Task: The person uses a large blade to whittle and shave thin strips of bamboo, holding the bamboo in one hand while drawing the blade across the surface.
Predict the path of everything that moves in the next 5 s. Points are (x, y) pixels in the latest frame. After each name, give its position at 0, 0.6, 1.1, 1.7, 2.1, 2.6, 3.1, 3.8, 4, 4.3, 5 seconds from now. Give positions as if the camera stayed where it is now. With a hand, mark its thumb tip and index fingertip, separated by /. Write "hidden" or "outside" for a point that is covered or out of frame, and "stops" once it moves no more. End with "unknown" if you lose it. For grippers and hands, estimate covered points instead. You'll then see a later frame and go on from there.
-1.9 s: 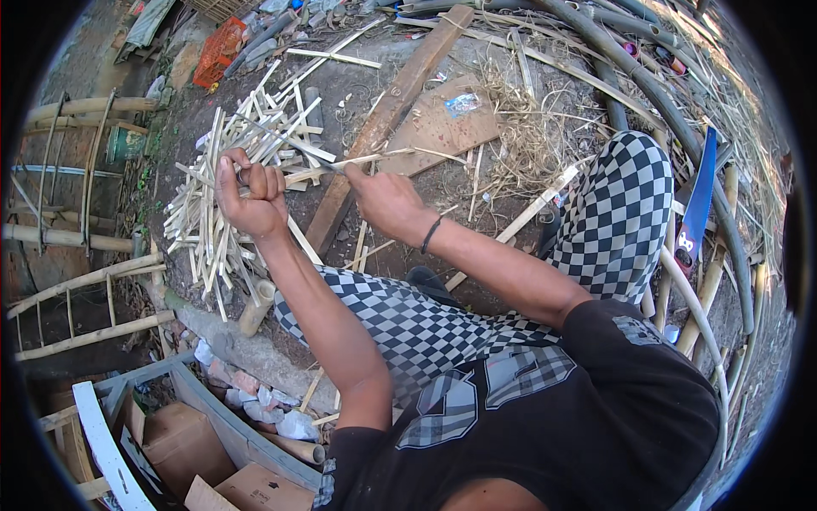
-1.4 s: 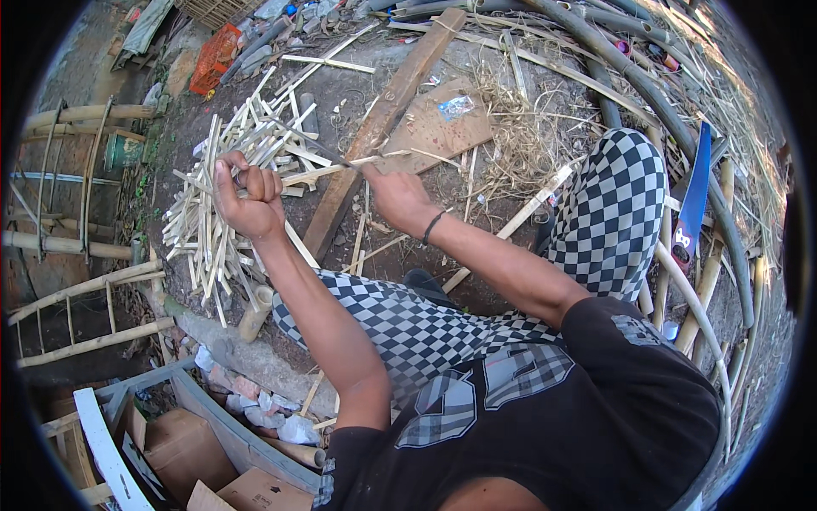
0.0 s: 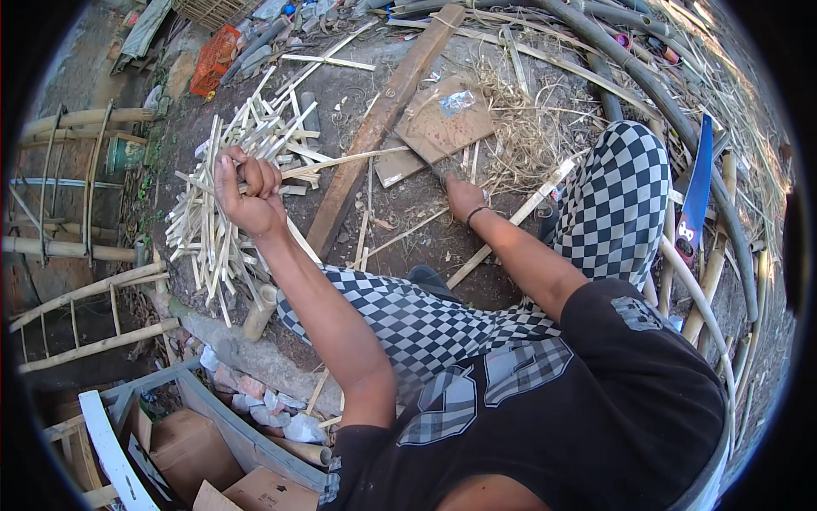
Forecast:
machete with metal handle: (428, 165) (425, 164) (326, 150) (315, 138) (320, 140) (307, 138) (338, 139) (367, 144) (303, 144) (355, 144) (345, 143)
left hand: (219, 153)/(240, 150) (189, 176)/(236, 162) (208, 164)/(251, 163) (211, 165)/(258, 167) (214, 157)/(258, 161) (204, 180)/(246, 179) (217, 151)/(261, 165) (210, 160)/(251, 167) (197, 171)/(240, 173) (199, 178)/(238, 179) (197, 164)/(235, 170)
right hand: (449, 186)/(448, 177) (432, 180)/(437, 177) (366, 197)/(368, 182) (363, 183)/(368, 168) (369, 187)/(371, 172) (358, 182)/(364, 168) (378, 183)/(375, 166) (390, 175)/(389, 166) (358, 194)/(352, 173) (383, 177)/(384, 166) (389, 183)/(386, 169)

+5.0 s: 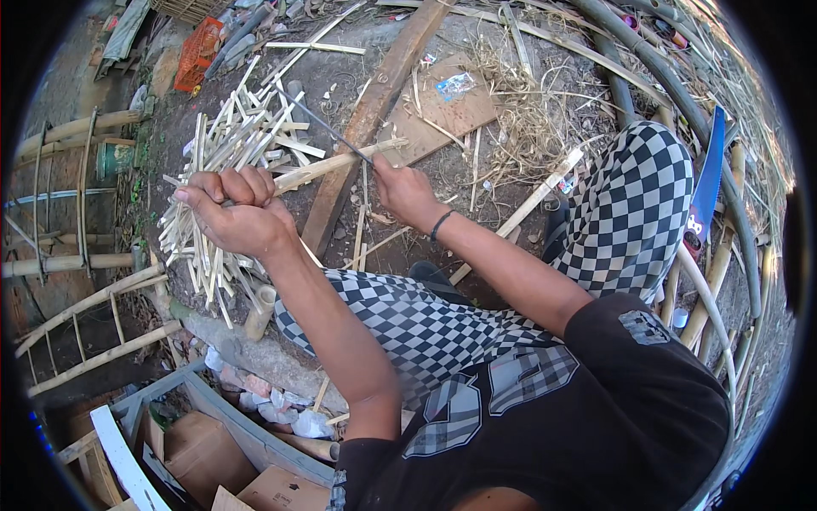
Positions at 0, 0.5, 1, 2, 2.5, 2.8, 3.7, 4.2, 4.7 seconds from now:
machete with metal handle: (340, 138) (394, 137) (398, 147) (352, 136) (277, 157) (304, 140) (393, 143) (388, 142) (374, 165)
bamboo strip: (314, 170) (325, 166) (309, 176) (292, 165) (297, 183) (300, 177) (302, 172) (300, 173) (289, 183)
left hand: (174, 189)/(217, 190) (183, 187)/(222, 189) (181, 196)/(215, 196) (202, 146)/(221, 142) (199, 179)/(223, 177) (202, 173)/(222, 174) (192, 183)/(211, 182) (186, 198)/(193, 187) (190, 199)/(186, 187)
right hand: (389, 178)/(385, 164) (424, 171)/(419, 156) (418, 174)/(414, 161) (378, 167)/(380, 166) (329, 192)/(335, 180) (346, 177)/(352, 171) (407, 167)/(409, 163) (393, 175)/(395, 165) (408, 184)/(404, 169)

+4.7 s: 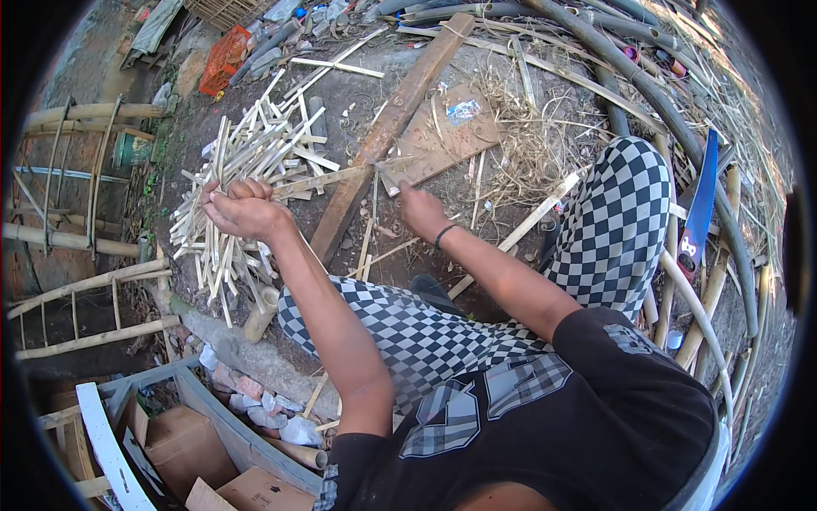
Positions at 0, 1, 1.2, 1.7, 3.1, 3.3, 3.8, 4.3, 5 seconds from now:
machete with metal handle: (387, 180) (437, 192) (431, 209) (427, 211) (448, 21) outside (420, 22) (420, 10) (411, 13)
bamboo strip: (311, 183) (316, 185) (317, 180) (317, 183) (355, 95) (386, 85) (414, 93) (416, 100) (415, 101)
left hand: (220, 183)/(218, 172) (209, 175)/(231, 157) (213, 160)/(236, 151) (213, 164)/(237, 166) (171, 257)/(177, 234) (264, 128)/(240, 119) (415, 69)/(415, 58) (415, 70)/(415, 61) (413, 73)/(413, 75)
right hand: (417, 200)/(415, 187) (436, 192)/(437, 201) (433, 210)/(431, 219) (429, 212)/(429, 223) (418, 37)/(420, 50) (390, 27)/(402, 31) (407, 60)/(415, 62) (404, 51)/(419, 51) (402, 56)/(419, 65)

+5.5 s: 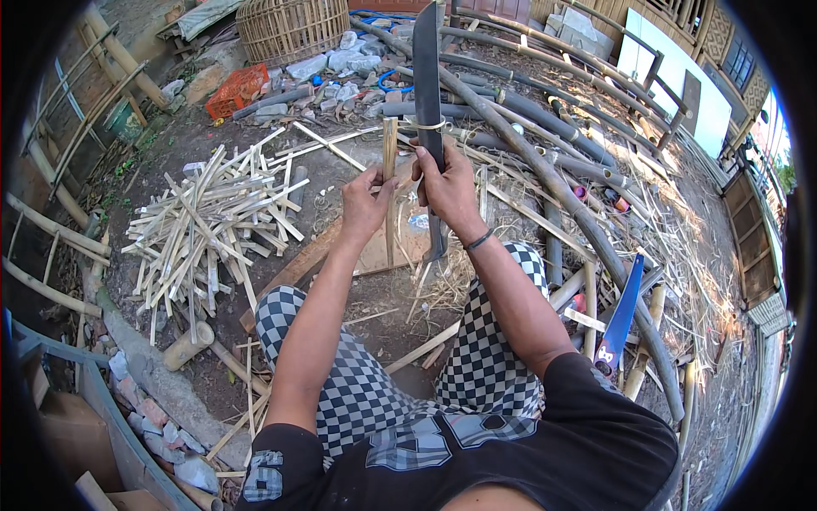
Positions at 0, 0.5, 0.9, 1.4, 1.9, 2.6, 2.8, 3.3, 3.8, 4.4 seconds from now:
machete with metal handle: (429, 109) (424, 108) (425, 110) (415, 110) (403, 113) (402, 120) (397, 121) (400, 140) (390, 148) (368, 181)
bamboo strip: (389, 185) (399, 190) (400, 192) (400, 189) (391, 183) (387, 184) (385, 183) (390, 186) (379, 189) (365, 193)
left hand: (395, 177)/(391, 172) (405, 187)/(402, 176) (407, 187)/(402, 177) (406, 185)/(401, 177) (397, 180)/(391, 172) (393, 181)/(385, 175) (383, 182)/(383, 169) (390, 186)/(386, 175) (380, 142)/(369, 135) (353, 139)/(342, 140)
right hand: (419, 149)/(414, 151) (420, 145)/(420, 151) (421, 144)/(424, 146) (425, 152)/(428, 142) (408, 153)/(411, 146) (414, 160)/(409, 140) (411, 162)/(408, 138) (414, 173)/(401, 144) (396, 175)/(388, 157) (382, 201)/(388, 189)

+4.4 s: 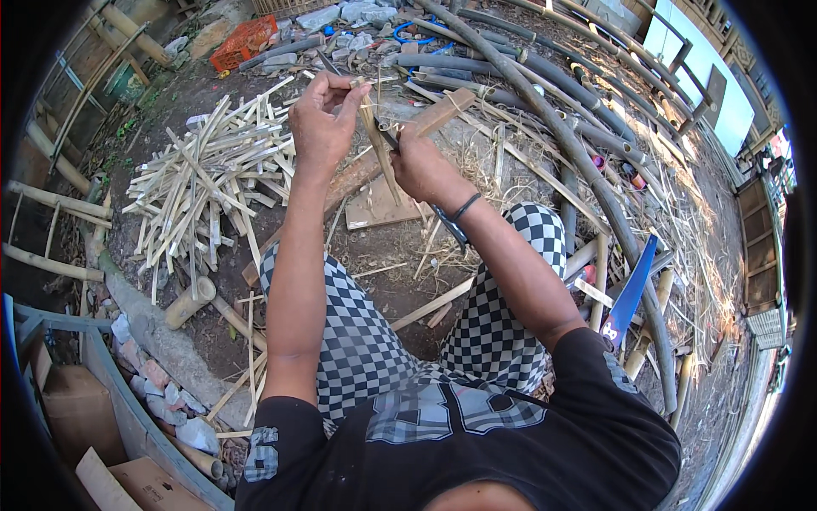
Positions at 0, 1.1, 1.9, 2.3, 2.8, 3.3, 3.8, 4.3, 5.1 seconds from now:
machete with metal handle: (380, 129) (399, 188) (424, 230) (418, 233) (384, 164) (361, 165) (370, 174) (392, 192) (362, 184)
bamboo strip: (377, 141) (367, 153) (349, 166) (348, 159) (371, 178) (364, 181) (357, 184) (351, 186) (346, 174)
left hand: (366, 83)/(353, 83) (348, 84)/(353, 77) (329, 91)/(333, 86) (323, 84)/(334, 80) (352, 95)/(360, 118) (308, 97)/(337, 119) (288, 98)/(313, 119) (281, 96)/(306, 116) (262, 105)/(289, 130)
right hand: (395, 150)/(402, 138) (401, 194)/(404, 187) (428, 243)/(435, 232) (412, 230)/(407, 234) (388, 187)/(391, 178) (369, 190)/(375, 182) (377, 195)/(383, 185) (399, 213)/(402, 205) (378, 227)/(379, 217)

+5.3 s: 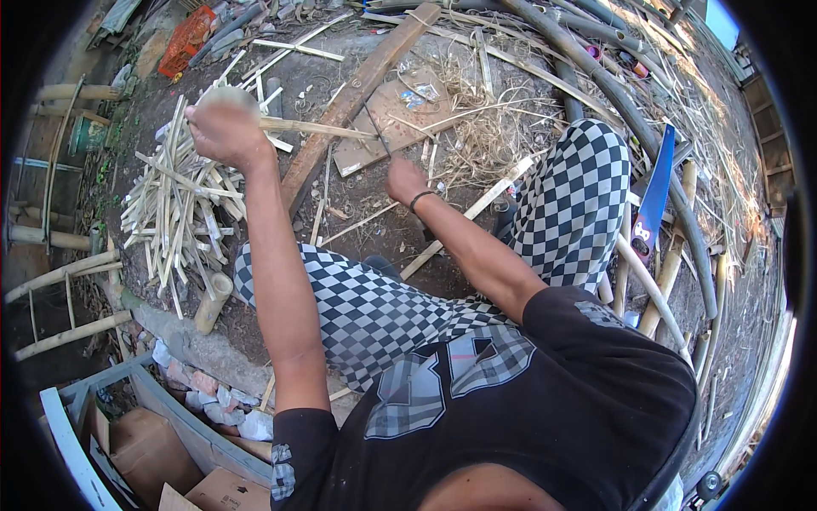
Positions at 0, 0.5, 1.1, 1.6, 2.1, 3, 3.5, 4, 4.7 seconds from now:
machete with metal handle: (383, 143) (397, 154) (323, 127) (315, 130) (311, 124) (312, 136) (379, 149) (388, 150) (376, 141)
left hand: (187, 103)/(222, 116) (185, 100)/(219, 108) (189, 111)/(215, 129) (191, 111)/(211, 133) (190, 104)/(212, 124) (181, 122)/(204, 136) (175, 113)/(213, 114) (191, 101)/(220, 109) (218, 72)/(237, 104)
right hand: (400, 168)/(400, 159) (406, 179)/(410, 167) (352, 162)/(351, 154) (349, 172)/(345, 154) (345, 160)/(348, 151) (351, 176)/(348, 161) (384, 179)/(389, 168) (404, 179)/(406, 168) (383, 161)/(389, 165)

